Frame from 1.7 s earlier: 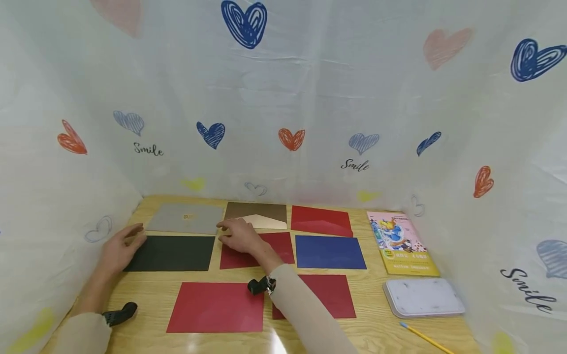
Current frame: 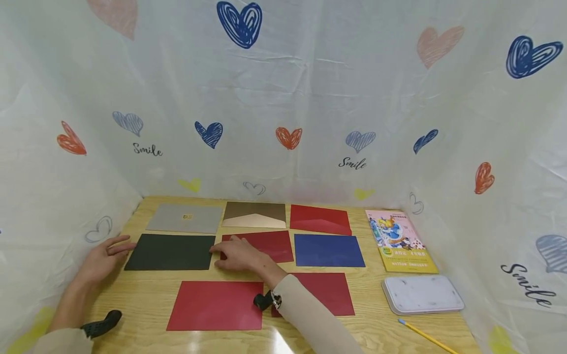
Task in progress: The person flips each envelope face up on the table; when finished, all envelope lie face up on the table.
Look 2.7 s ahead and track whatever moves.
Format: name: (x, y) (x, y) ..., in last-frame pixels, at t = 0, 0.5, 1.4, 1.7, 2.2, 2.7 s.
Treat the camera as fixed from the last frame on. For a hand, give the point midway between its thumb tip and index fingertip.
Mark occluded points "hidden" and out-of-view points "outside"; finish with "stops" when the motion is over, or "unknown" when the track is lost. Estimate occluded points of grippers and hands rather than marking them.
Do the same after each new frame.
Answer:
right hand: (207, 261) (207, 260) (206, 250) stops

